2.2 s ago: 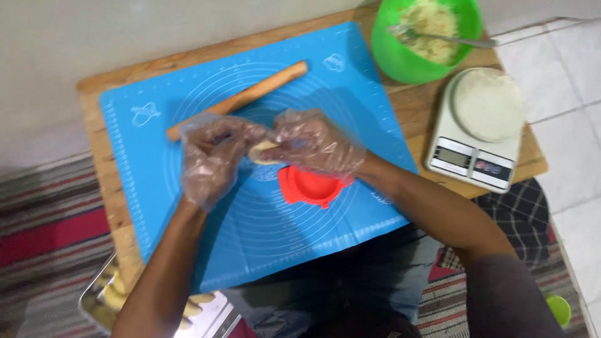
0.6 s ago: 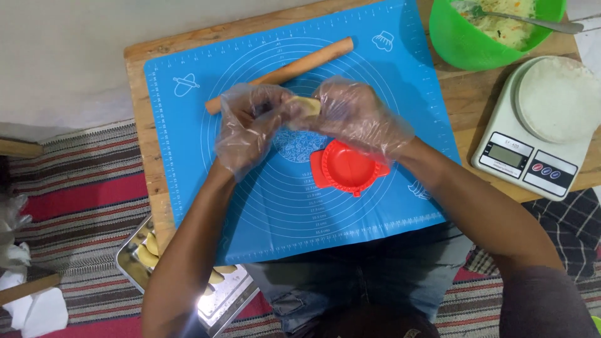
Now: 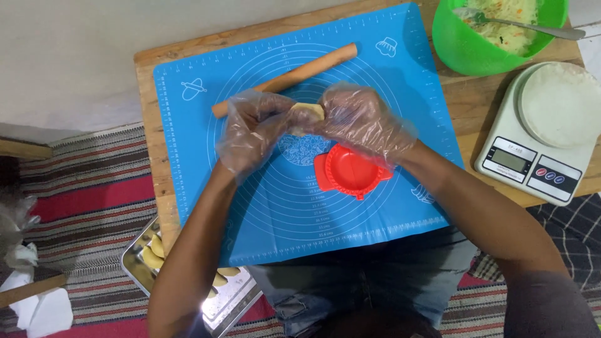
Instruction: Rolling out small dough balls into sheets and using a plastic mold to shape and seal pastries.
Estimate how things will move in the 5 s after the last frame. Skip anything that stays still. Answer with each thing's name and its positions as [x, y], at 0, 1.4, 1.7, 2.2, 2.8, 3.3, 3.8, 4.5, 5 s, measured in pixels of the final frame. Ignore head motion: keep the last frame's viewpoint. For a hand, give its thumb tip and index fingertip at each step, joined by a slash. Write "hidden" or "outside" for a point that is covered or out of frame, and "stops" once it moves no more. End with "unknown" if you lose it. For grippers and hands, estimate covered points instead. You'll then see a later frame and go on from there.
small pale dough piece: [305, 115] [312, 107] [311, 97] [306, 96] [314, 106] [312, 110] [316, 88] [304, 90] [305, 96]
left hand: [303, 108]/[310, 114] [321, 112]/[310, 117] [296, 101]/[302, 97] [305, 94]/[300, 86] [306, 94]/[306, 101] [297, 88]/[304, 107] [299, 96]/[304, 96] [281, 72]/[300, 79] [302, 81]/[300, 81]
right hand: [305, 120]/[322, 125] [320, 93]/[320, 108] [317, 97]/[319, 97] [314, 96]/[315, 62] [313, 105]/[316, 100] [307, 109]/[312, 100] [322, 81]/[318, 76] [305, 97]/[303, 78] [310, 94]/[316, 75]

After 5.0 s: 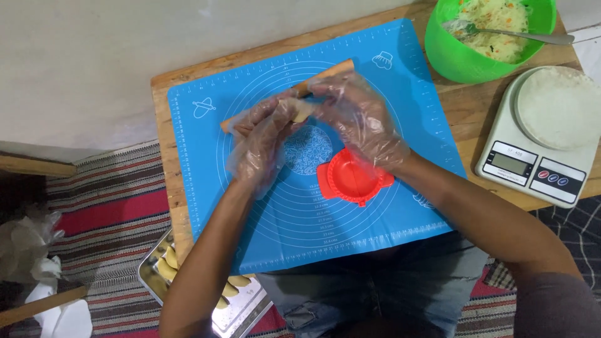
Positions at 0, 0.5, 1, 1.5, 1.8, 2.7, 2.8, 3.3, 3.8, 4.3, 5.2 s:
left hand: [298, 98]/[297, 98] [294, 104]/[297, 111] [284, 113]/[300, 102] [282, 107]/[285, 117] [310, 127]/[305, 109] [297, 119]/[307, 109] [293, 116]/[301, 107] [295, 102]/[295, 103] [291, 108]/[293, 94] [282, 123]/[289, 106] [290, 127]/[293, 110]
right hand: [307, 109]/[311, 92] [314, 108]/[320, 96] [317, 110]/[317, 103] [311, 112]/[312, 106] [313, 111]/[319, 114] [322, 118]/[318, 99] [325, 108]/[316, 97] [309, 110]/[312, 108] [310, 121]/[314, 116] [306, 119]/[307, 103] [310, 123]/[307, 109]

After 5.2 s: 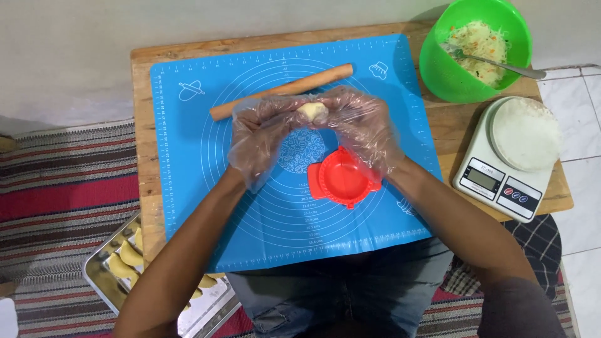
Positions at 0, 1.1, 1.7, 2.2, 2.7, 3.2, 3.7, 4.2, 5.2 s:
small pale dough piece: [312, 113] [306, 108] [311, 110] [310, 100] [310, 109] [314, 100] [311, 109] [312, 105] [316, 101]
left hand: [296, 119]/[303, 102] [304, 120]/[306, 97] [295, 117]/[298, 104] [253, 128]/[254, 118] [256, 147]/[258, 137] [256, 153]/[259, 142] [255, 155]/[258, 143] [292, 116]/[298, 98] [299, 117]/[308, 98]
right hand: [316, 118]/[313, 104] [318, 116]/[320, 107] [313, 111]/[320, 99] [322, 101]/[326, 94] [318, 109]/[315, 101] [325, 93]/[323, 86] [319, 106]/[319, 96] [316, 109]/[312, 95] [321, 103]/[321, 102]

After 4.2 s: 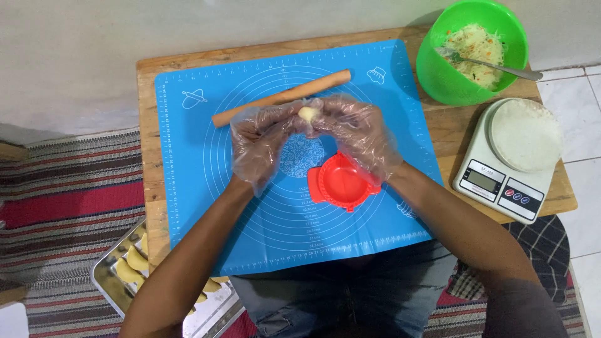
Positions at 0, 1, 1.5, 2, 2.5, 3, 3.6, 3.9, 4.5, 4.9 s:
small pale dough piece: [308, 115] [312, 111] [308, 112] [305, 118] [309, 127] [312, 133] [310, 132] [314, 133] [300, 153] [295, 157]
left hand: [289, 126]/[295, 108] [295, 126]/[304, 108] [291, 106]/[293, 104] [298, 104]/[300, 114] [316, 114]/[313, 129] [307, 117]/[305, 126] [308, 124]/[312, 128] [289, 106]/[313, 108] [199, 104]/[184, 39] [233, 88]/[227, 63]
right hand: [312, 118]/[309, 105] [317, 113]/[317, 111] [316, 115]/[319, 95] [305, 132]/[316, 111] [303, 140]/[315, 104] [308, 138]/[313, 117] [302, 139]/[310, 123] [307, 139]/[312, 120] [295, 164]/[298, 160] [310, 143]/[304, 133]

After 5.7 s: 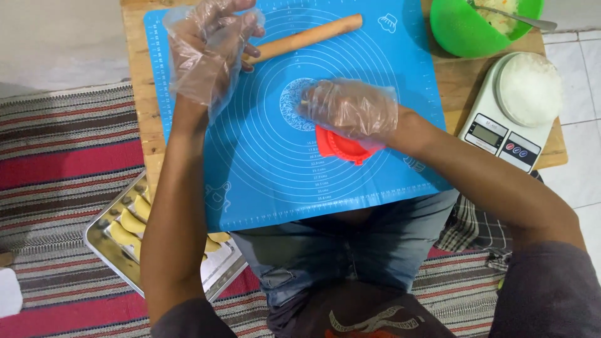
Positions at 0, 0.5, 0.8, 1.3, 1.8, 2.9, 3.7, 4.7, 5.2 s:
red plastic pastry mold: [349, 141] [349, 141] [349, 141] [353, 135] [346, 146] [375, 1] [385, 9] stops
left hand: [250, 21]/[250, 5] [239, 27]/[243, 7] [239, 22]/[243, 8] [269, 30]/outside [291, 66]/outside [247, 7]/outside [254, 20]/outside [254, 21]/outside [257, 23]/outside
right hand: [336, 125]/[317, 124] [306, 107]/[310, 112] [317, 92]/[313, 98] [356, 122]/[368, 117] [340, 181]/[328, 126] [403, 16]/[402, 5] [407, 62]/[415, 30] [434, 57]/[422, 35] [409, 72]/[405, 50]

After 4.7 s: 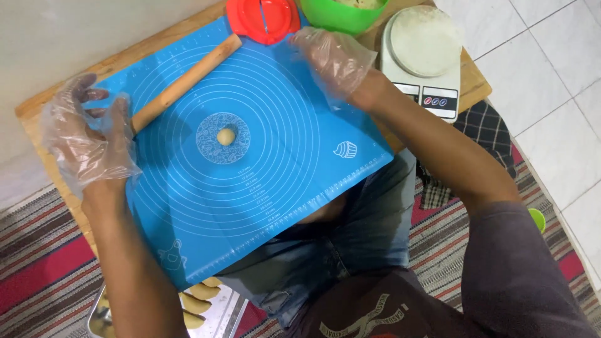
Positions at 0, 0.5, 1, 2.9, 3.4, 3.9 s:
right hand: [312, 56]/[295, 40] [310, 70]/[298, 53] [317, 40]/[303, 27] [343, 95]/[325, 84] [308, 87]/[300, 82] [410, 89]/[428, 73]

